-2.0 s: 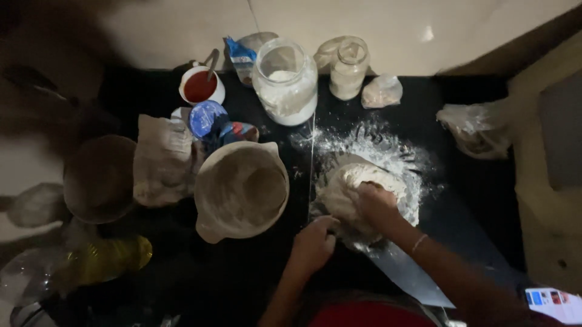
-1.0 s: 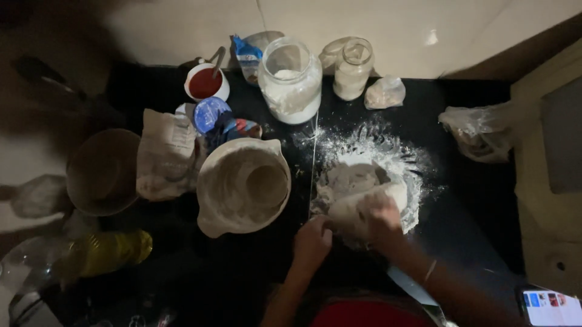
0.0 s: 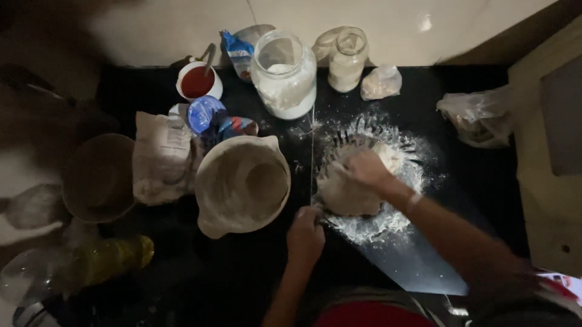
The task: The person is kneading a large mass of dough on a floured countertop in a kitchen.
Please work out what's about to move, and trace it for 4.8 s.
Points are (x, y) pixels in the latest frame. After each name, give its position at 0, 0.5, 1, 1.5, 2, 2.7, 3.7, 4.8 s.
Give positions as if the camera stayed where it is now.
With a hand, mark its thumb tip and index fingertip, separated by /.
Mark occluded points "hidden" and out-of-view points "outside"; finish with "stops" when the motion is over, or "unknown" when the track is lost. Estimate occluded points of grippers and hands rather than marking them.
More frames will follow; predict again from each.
large mass of pale dough: (356, 183) (372, 182) (367, 175) (364, 188) (364, 170) (372, 191) (357, 170) (359, 173)
left hand: (315, 224)/(320, 212) (349, 229)/(344, 201) (357, 228)/(352, 206) (370, 251)/(380, 220) (368, 250)/(375, 206) (377, 257)/(384, 224) (366, 245)/(370, 205) (323, 240)/(330, 214)
right hand: (335, 166)/(350, 173) (358, 190)/(368, 194) (362, 136)/(367, 144) (359, 179)/(371, 188) (348, 128)/(360, 118) (365, 189)/(376, 195) (338, 130)/(343, 140) (318, 144)/(333, 149)

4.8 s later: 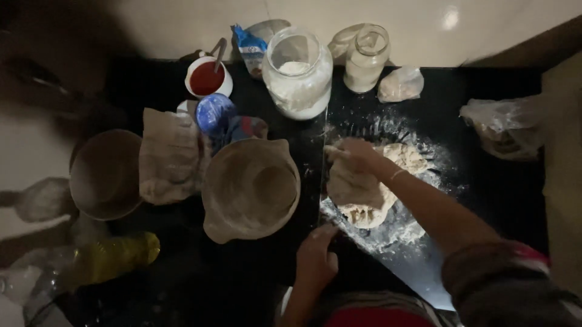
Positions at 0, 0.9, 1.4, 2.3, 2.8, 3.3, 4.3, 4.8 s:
large mass of pale dough: (366, 184) (368, 171) (373, 174) (371, 171) (376, 176) (380, 167) (366, 182) (368, 191)
left hand: (326, 253)/(335, 226) (315, 225)/(323, 213) (312, 255)/(320, 238) (321, 228)/(330, 218) (325, 255)/(332, 239) (332, 249)/(341, 235) (383, 238)/(376, 225) (341, 269)/(349, 240)
right hand: (323, 152)/(340, 157) (329, 165)/(361, 171) (318, 204)/(330, 196) (340, 176)/(341, 181) (344, 238)/(322, 213) (373, 187)/(379, 177) (369, 167)/(379, 182) (352, 190)/(360, 175)

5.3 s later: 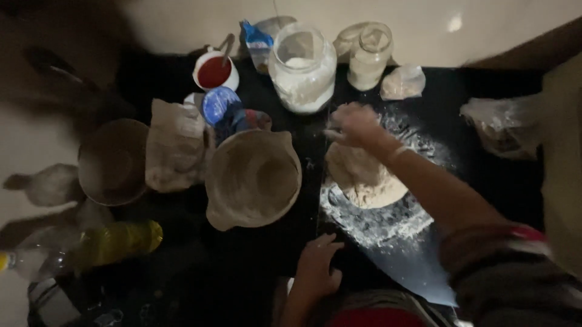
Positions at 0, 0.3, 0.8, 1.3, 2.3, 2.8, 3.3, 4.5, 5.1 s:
large mass of pale dough: (366, 174) (370, 187) (384, 184) (385, 168) (383, 172) (376, 172) (376, 172) (379, 185) (375, 180)
left hand: (336, 272)/(342, 246) (346, 241)/(344, 204) (376, 237)/(377, 183) (385, 208)/(369, 157) (366, 231)/(354, 185) (370, 248)/(377, 206) (376, 254)/(382, 209) (354, 216)/(360, 180) (332, 212)/(334, 193)
right hand: (329, 139)/(341, 131) (354, 174)/(367, 177) (381, 191)/(387, 191) (403, 113)/(394, 121) (364, 149)/(371, 151) (377, 126)/(381, 134) (361, 160)/(366, 160) (372, 211)/(369, 204) (301, 56)/(305, 59)

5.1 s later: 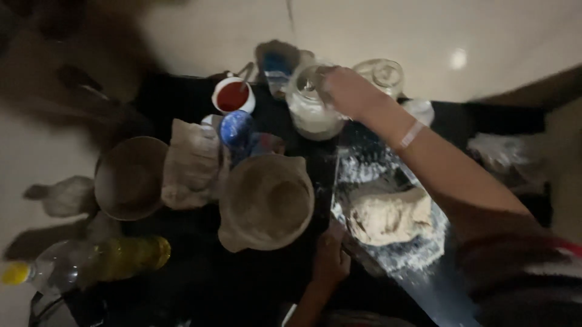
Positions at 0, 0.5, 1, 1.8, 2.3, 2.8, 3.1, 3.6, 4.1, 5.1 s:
large mass of pale dough: (389, 216) (389, 216) (389, 216) (404, 212) (389, 213) (358, 205) (361, 202) (377, 215) (376, 214) (385, 205)
left hand: (343, 249)/(347, 229) (328, 224)/(329, 203) (330, 229)/(328, 206) (419, 208)/(422, 198) (422, 193)/(425, 183) (357, 205)/(346, 202) (375, 219)/(367, 205) (406, 283)/(404, 256) (367, 263)/(356, 234) (369, 255)/(363, 240)
right hand: (323, 95)/(326, 98) (308, 95)/(319, 96) (312, 93)/(322, 90) (444, 193)/(440, 188) (479, 254)/(464, 235) (423, 223)/(420, 196) (417, 199)/(420, 182) (388, 211)/(378, 194) (388, 250)/(381, 223) (391, 254)/(398, 249)

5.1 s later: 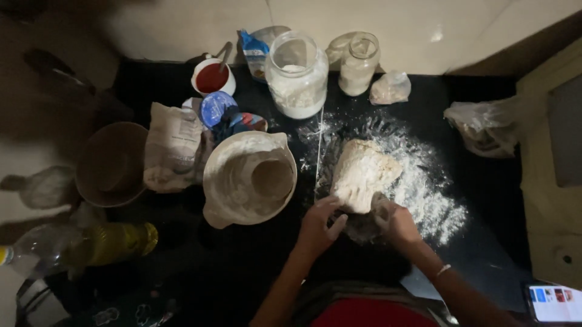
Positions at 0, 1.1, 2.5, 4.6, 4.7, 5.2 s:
left hand: (347, 217)/(342, 205) (353, 219)/(356, 201) (360, 235)/(353, 201) (343, 217)/(337, 200) (340, 213)/(331, 192) (369, 235)/(362, 208)
right hand: (370, 218)/(376, 213) (376, 139)/(378, 140) (339, 144)/(348, 128) (349, 175)/(358, 184) (331, 176)/(347, 183) (353, 146)/(353, 138)

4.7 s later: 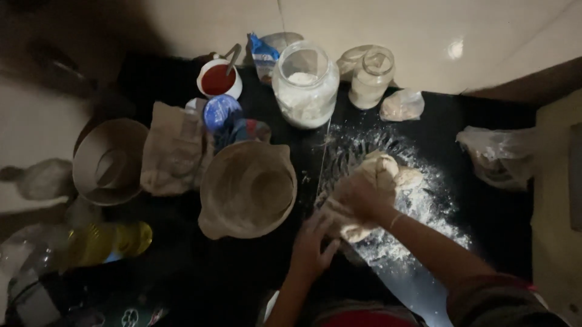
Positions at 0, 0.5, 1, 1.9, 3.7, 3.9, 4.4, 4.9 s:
large mass of pale dough: (367, 194) (361, 204) (366, 200) (365, 229) (353, 215) (353, 202) (361, 201) (362, 204)
left hand: (337, 240)/(330, 217) (366, 267)/(361, 236) (370, 274)/(362, 234) (358, 295)/(358, 256) (341, 255)/(341, 243) (338, 206)/(341, 196) (336, 161)/(351, 162) (320, 177)/(329, 165)
right hand: (332, 197)/(348, 206) (357, 164)/(357, 156) (354, 186)/(360, 191) (343, 233)/(349, 236) (361, 229)/(357, 217) (354, 184)/(362, 187) (392, 231)/(409, 212) (401, 196)/(393, 190)

